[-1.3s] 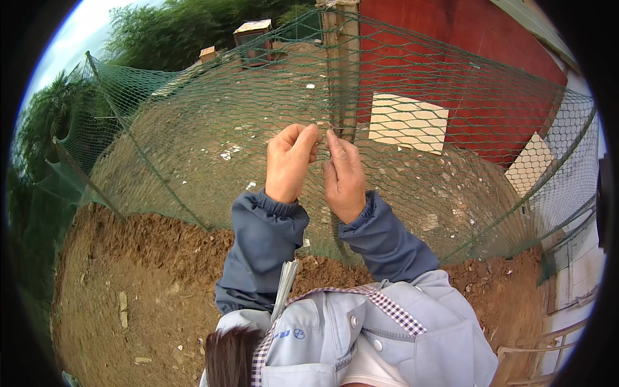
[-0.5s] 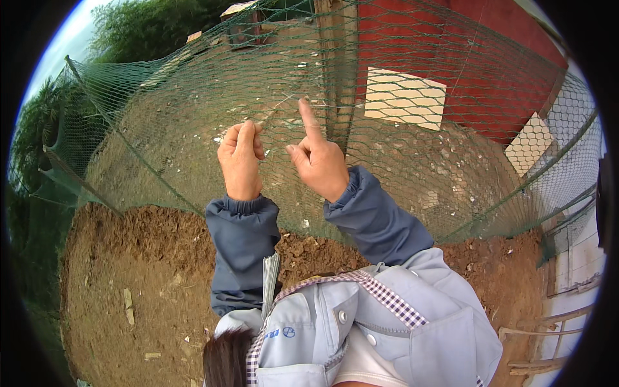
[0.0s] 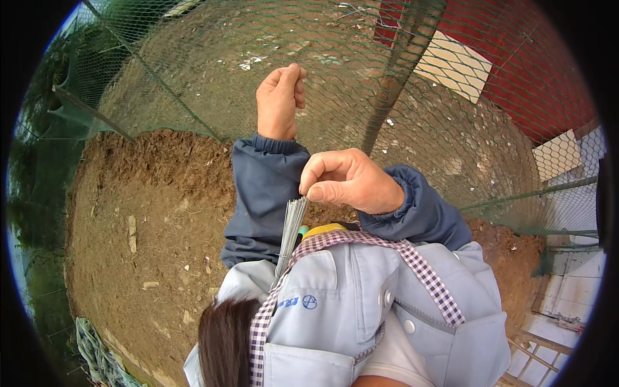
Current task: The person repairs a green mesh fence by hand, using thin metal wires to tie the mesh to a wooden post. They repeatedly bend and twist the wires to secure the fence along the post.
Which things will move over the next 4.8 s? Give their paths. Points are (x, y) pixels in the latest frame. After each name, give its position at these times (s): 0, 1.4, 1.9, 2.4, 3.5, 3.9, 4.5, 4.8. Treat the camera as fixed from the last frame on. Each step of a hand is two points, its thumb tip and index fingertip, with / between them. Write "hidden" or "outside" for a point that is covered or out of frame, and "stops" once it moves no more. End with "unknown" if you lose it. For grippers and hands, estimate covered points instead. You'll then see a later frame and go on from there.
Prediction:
thin metal wire: hidden (386, 154) (406, 190) (414, 189) (405, 208) (394, 212) (400, 159) (398, 160)
left hand: (294, 66)/(304, 74) (321, 88)/(344, 103) (381, 201)/(384, 218) (368, 201)/(373, 208) (359, 159)/(361, 143) (360, 152)/(362, 140) (363, 143)/(365, 146) (362, 139)/(366, 144)
right hand: (311, 194)/(305, 191) (452, 103)/(441, 99) (400, 191)/(395, 188) (410, 192)/(414, 191) (402, 201)/(405, 202) (391, 198)/(392, 200) (393, 154)/(396, 153) (396, 154)/(398, 153)

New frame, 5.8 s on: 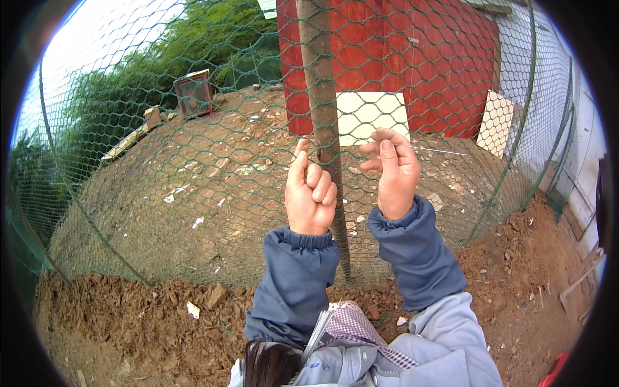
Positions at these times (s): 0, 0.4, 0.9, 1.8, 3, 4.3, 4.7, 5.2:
thin metal wire: (372, 143) (375, 143) (378, 142) (374, 133) (339, 151) (333, 167) (334, 165) (333, 156)
left hand: (297, 153)/(307, 140) (293, 149)/(307, 141) (302, 149)/(307, 140) (304, 149)/(312, 133) (309, 167)/(310, 152) (325, 185)/(334, 175) (332, 183)/(341, 180) (336, 180)/(343, 179)
right hand: (387, 141)/(377, 133) (400, 140)/(392, 132) (406, 140)/(399, 132) (420, 129)/(413, 122) (366, 160)/(370, 158) (349, 187)/(351, 185) (359, 196)/(362, 191) (347, 161)/(341, 158)

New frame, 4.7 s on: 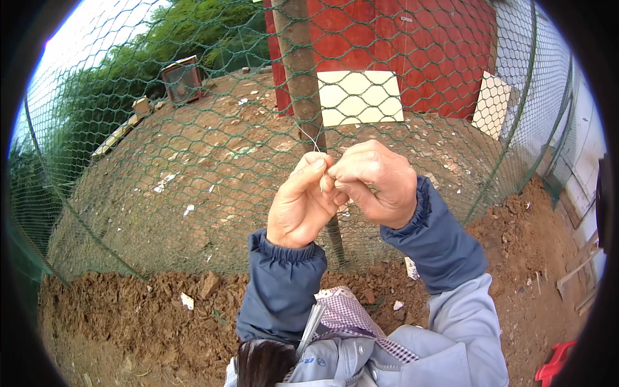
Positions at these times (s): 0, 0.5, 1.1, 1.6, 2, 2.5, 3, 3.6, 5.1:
thin metal wire: (315, 142) (315, 132) (309, 124) (311, 126) (309, 127) (304, 156) (308, 129) stops
left hand: (315, 163)/(324, 159) (319, 159)/(327, 158) (279, 138)/(297, 134) (333, 148)/(328, 148) (332, 158)/(328, 144) (325, 168)/(324, 161) (304, 160)/(316, 154) (323, 165)/(317, 157) (286, 159)/(300, 170)
right hand: (345, 176)/(348, 171) (331, 138)/(324, 134) (353, 137)/(341, 126) (293, 172)/(294, 162) (348, 130)/(339, 112) (299, 145)/(284, 144) (352, 107)/(342, 101) (293, 170)/(290, 154) (337, 161)/(337, 161)

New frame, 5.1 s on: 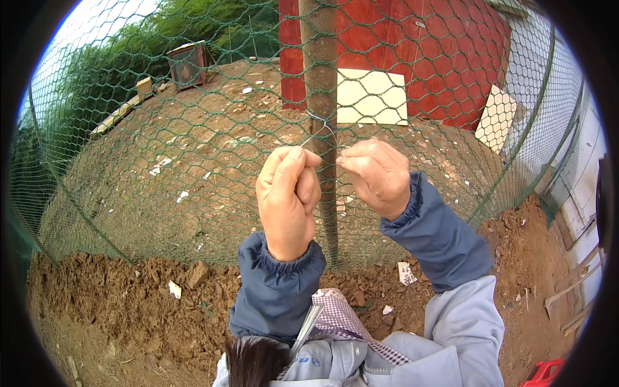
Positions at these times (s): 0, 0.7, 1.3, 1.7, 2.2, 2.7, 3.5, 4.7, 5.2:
thin metal wire: (325, 124) (324, 119) (313, 120) (326, 120) (323, 121) (327, 113) (320, 110) hidden hidden
thin metal wire: hidden hidden hidden hidden hidden hidden hidden (366, 269) (407, 264)
left hand: (295, 152)/(310, 166) (306, 162)/(315, 148) (308, 163)/(306, 150) (313, 159)/(318, 143) (313, 158)/(311, 145) (309, 184)/(310, 173) (312, 232)/(320, 232) (358, 279)/(359, 291) (313, 239)/(319, 236)
right hand: (348, 160)/(349, 160) (346, 117)/(335, 107) (323, 144)/(316, 135) (340, 137)/(345, 133) (335, 150)/(331, 140) (345, 104)/(355, 99) (364, 223)/(368, 211) (397, 244)/(389, 242) (420, 267)/(417, 260)

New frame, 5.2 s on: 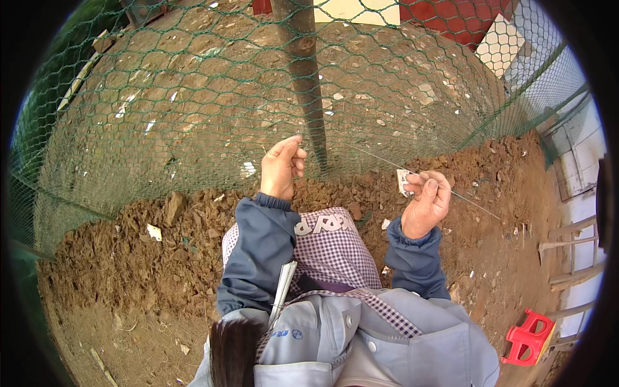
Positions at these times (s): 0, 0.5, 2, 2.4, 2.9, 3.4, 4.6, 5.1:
thin metal wire: (418, 175) (392, 158) (356, 126) (358, 127) (355, 121) (347, 121) (341, 134) (328, 134)
left hand: (293, 142)/(300, 138) (314, 143)/(303, 128) (290, 138)/(299, 126) (295, 137)/(296, 124) (293, 135)/(301, 124) (292, 135)/(300, 124) (307, 138)/(305, 130) (307, 160)/(310, 143)
right hand: (436, 181)/(431, 171) (387, 154)/(381, 144) (372, 130)/(367, 123) (376, 127)/(371, 121) (381, 121)/(374, 116) (385, 119)/(378, 114) (364, 137)/(357, 129) (367, 154)/(364, 143)

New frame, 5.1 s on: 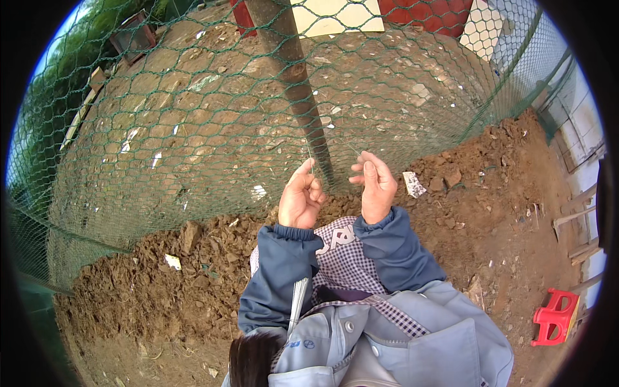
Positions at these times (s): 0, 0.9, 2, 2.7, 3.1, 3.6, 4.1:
thin metal wire: (329, 149) (315, 166) (316, 171) (322, 159) stops
left hand: (312, 177)/(313, 160) (312, 186)/(313, 182) (305, 180)/(313, 180) (304, 152)/(320, 152) (310, 149)/(317, 158) (314, 147)/(309, 158) (308, 154)/(316, 151)
right hand: (368, 163)/(364, 153) (323, 181)/(322, 175) (320, 175)/(319, 182) (329, 174)/(326, 182) (327, 175)/(326, 183) (338, 159)/(337, 155) (330, 160)/(333, 158)

